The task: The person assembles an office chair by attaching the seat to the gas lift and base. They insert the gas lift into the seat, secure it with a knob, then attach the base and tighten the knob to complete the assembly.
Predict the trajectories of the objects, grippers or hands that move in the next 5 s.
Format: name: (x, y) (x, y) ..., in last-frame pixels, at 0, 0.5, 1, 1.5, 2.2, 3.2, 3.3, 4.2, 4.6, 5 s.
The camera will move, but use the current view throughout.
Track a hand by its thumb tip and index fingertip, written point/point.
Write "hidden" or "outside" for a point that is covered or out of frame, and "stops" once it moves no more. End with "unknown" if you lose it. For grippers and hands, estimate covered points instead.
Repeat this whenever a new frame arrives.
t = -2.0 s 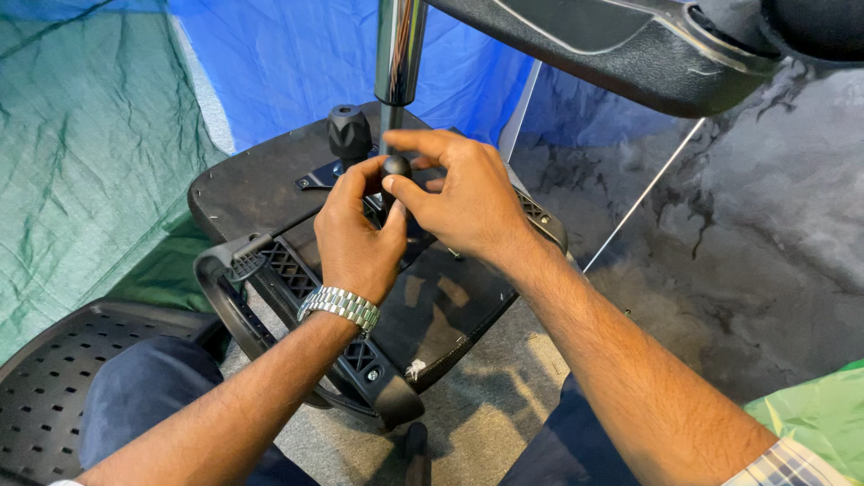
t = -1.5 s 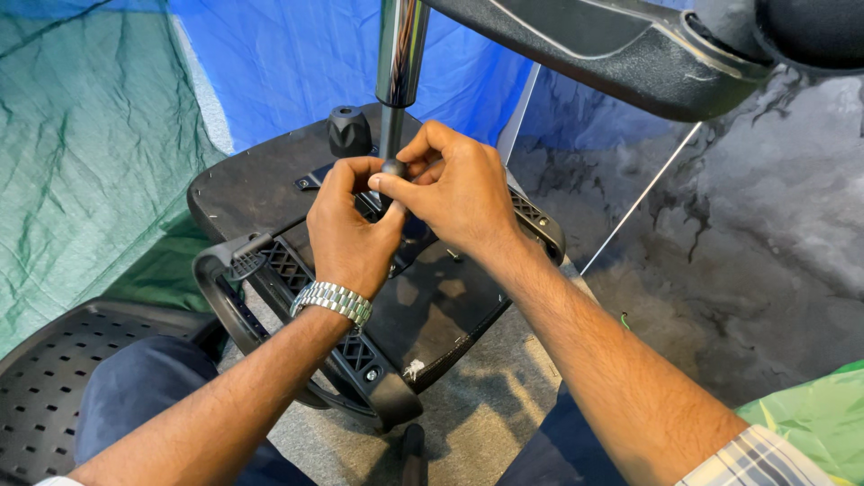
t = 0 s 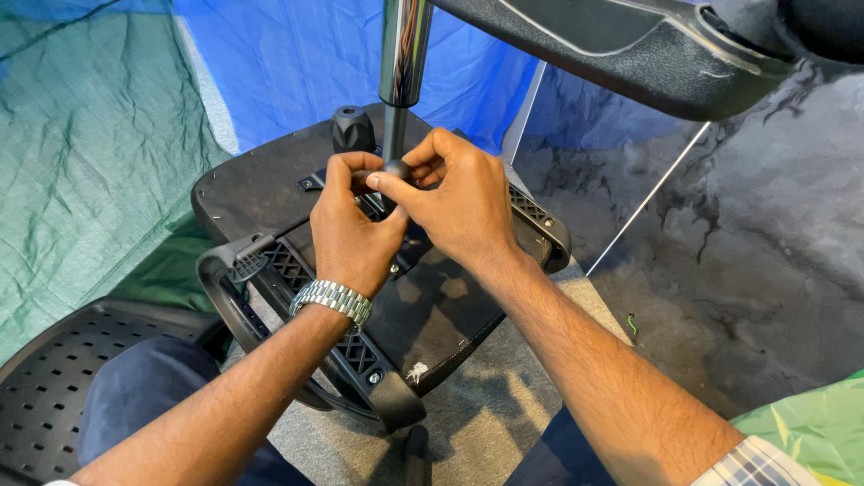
left hand: (406, 192)/(373, 165) (409, 188)/(362, 140) (399, 188)/(387, 153) (396, 190)/(379, 174) (395, 189)/(373, 165) (393, 188)/(374, 166) (395, 188)/(369, 165) (398, 193)/(377, 173) (400, 190)/(383, 172) (397, 193)/(374, 175)
right hand: (378, 180)/(409, 169) (386, 174)/(395, 146) (390, 172)/(392, 132) (381, 179)/(407, 160) (382, 179)/(397, 159) (389, 183)/(389, 146) (383, 176)/(387, 147) (381, 181)/(409, 168) (390, 182)/(390, 144) (383, 180)/(403, 162)

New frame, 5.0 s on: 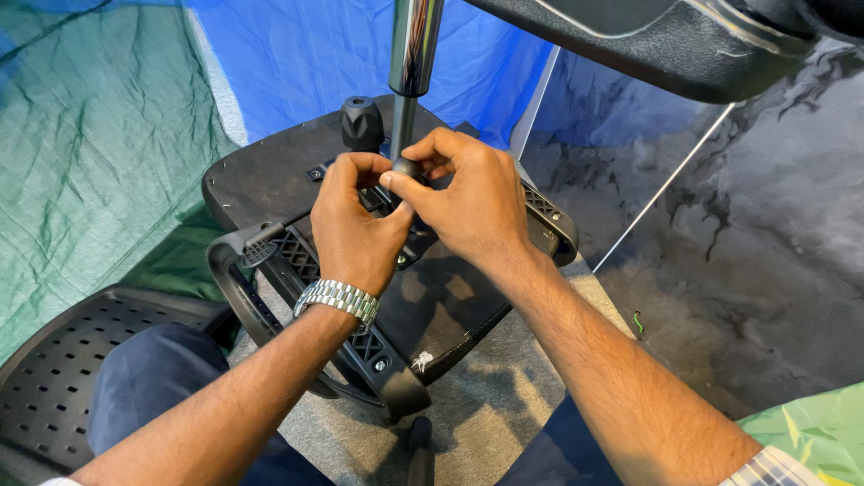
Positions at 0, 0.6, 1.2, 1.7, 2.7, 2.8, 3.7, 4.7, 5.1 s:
left hand: (405, 191)/(382, 173) (401, 191)/(395, 146) (414, 185)/(392, 136) (418, 189)/(387, 153) (423, 200)/(401, 160) (422, 196)/(402, 167) (422, 194)/(392, 153) (421, 193)/(401, 151) (421, 189)/(393, 132)
right hand: (391, 178)/(411, 160) (393, 171)/(411, 156) (411, 166)/(402, 125) (396, 171)/(419, 156) (403, 174)/(416, 162) (402, 173)/(421, 164) (402, 174)/(437, 166) (398, 176)/(431, 164) (417, 168)/(411, 141)

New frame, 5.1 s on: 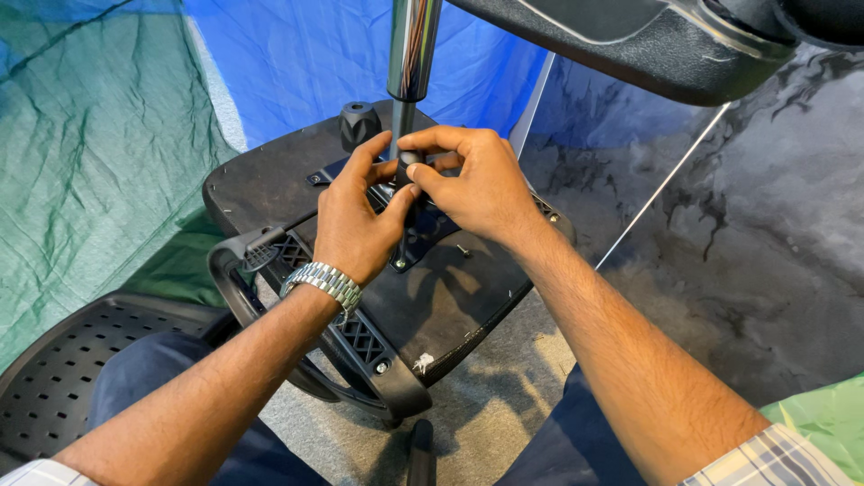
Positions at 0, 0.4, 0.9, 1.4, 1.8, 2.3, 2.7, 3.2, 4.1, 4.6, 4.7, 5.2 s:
left hand: (415, 189)/(386, 133) (415, 190)/(389, 146) (408, 188)/(382, 152) (417, 194)/(405, 171) (415, 198)/(412, 161) (422, 201)/(398, 182) (421, 202)/(407, 177) (421, 209)/(418, 185) (417, 200)/(403, 180) (416, 198)/(405, 173) stops
right hand: (411, 168)/(404, 142) (404, 172)/(407, 149) (406, 176)/(407, 141) (399, 176)/(413, 155) (406, 183)/(415, 138) (392, 182)/(419, 167) (402, 188)/(401, 153) (398, 180)/(414, 165) (394, 184)/(408, 160) (389, 179)/(416, 167) (391, 181)/(413, 166) (401, 183)/(405, 153)

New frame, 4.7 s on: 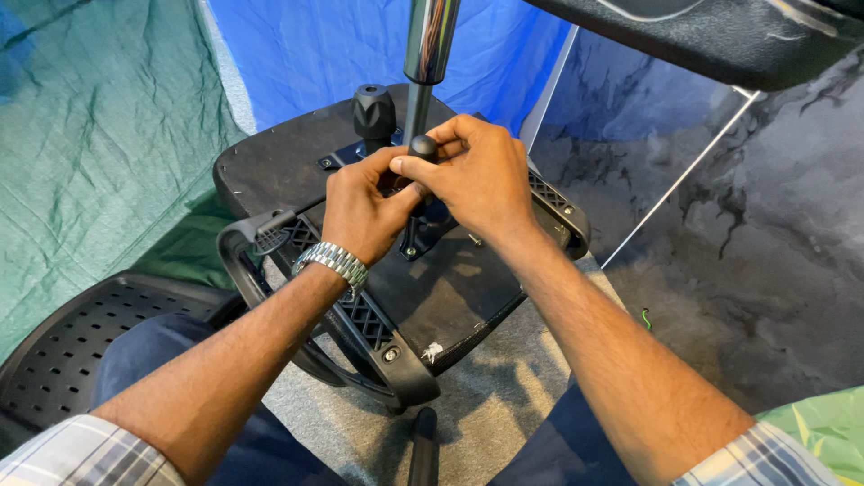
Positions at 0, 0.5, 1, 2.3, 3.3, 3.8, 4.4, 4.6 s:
black-handled screwdriver: (417, 182) (417, 183) (420, 184) (369, 195) (327, 225) (297, 216) (287, 203) (280, 200)
small metal screw: (410, 251) (406, 253) (409, 253) (388, 247) stops
left hand: (427, 181)/(418, 151) (430, 183)/(415, 154) (428, 177)/(415, 153) (398, 222)/(385, 213) (358, 232)/(353, 228) (325, 224)/(326, 222) (308, 211)/(311, 214) (302, 205)/(305, 210)
right hand: (404, 163)/(426, 149) (415, 166)/(419, 136) (414, 169)/(426, 125) (470, 193)/(452, 170) (472, 175)/(457, 167) (455, 188)/(452, 177) (452, 210)/(441, 188) (446, 215)/(441, 196)

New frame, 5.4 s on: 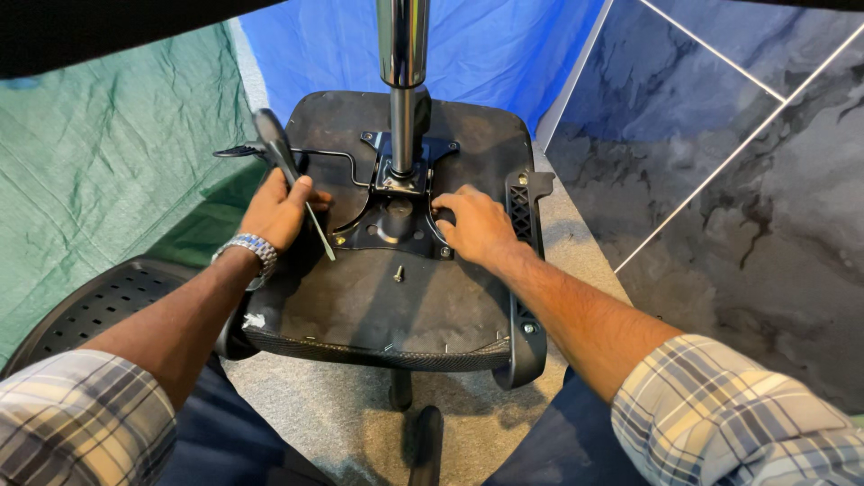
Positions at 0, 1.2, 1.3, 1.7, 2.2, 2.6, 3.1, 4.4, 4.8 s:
black-handled screwdriver: (290, 173) (352, 223) (342, 220) (325, 213) (322, 213) (324, 213) (315, 203) (306, 197) (301, 194)
left hand: (307, 178)/(309, 185) (365, 245)/(359, 245) (366, 249)/(352, 247) (344, 231)/(327, 236) (343, 233)/(330, 236) (344, 234)/(329, 236) (336, 210)/(322, 226) (330, 223)/(311, 213) (329, 226)/(296, 223)
right hand: (441, 224)/(436, 205) (446, 244)/(442, 244) (446, 244)/(442, 245) (439, 249)/(439, 251) (434, 246)/(434, 246) (437, 248)/(440, 250) (438, 245)/(440, 230) (423, 241)/(429, 246) (424, 241)/(429, 245)

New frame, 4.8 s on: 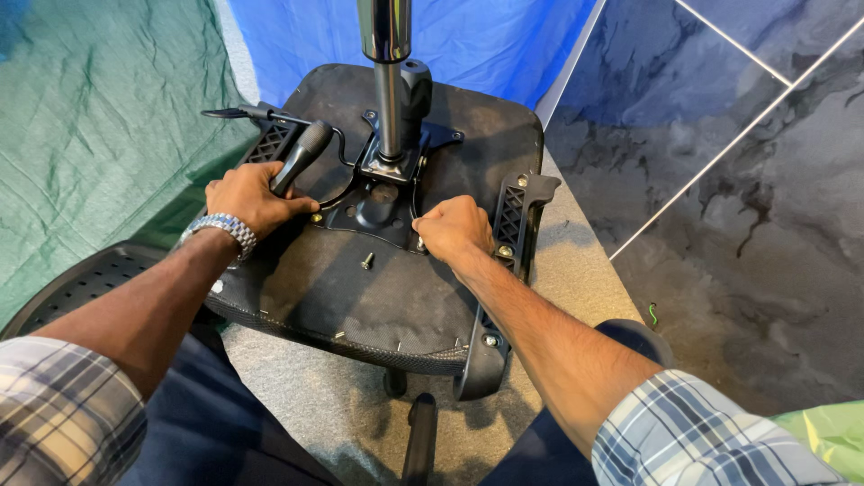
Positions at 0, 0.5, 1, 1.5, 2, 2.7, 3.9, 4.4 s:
black-handled screwdriver: (288, 174) (290, 170) (290, 174) (412, 157) (458, 138) (457, 150) (449, 152) (442, 153)
left hand: (318, 208)/(284, 205) (317, 208)/(290, 204) (318, 208)/(291, 203) (402, 185)/(401, 188) (463, 166)/(453, 163) (458, 174)/(444, 176) (462, 141)/(442, 119) (461, 143)/(448, 101)
right hand: (416, 224)/(421, 229) (420, 222)/(423, 231) (419, 219)/(426, 222) (423, 113)/(453, 41) (462, 108)/(471, 46) (460, 122)/(477, 81) (466, 96)/(482, 93) (456, 99)/(464, 94)

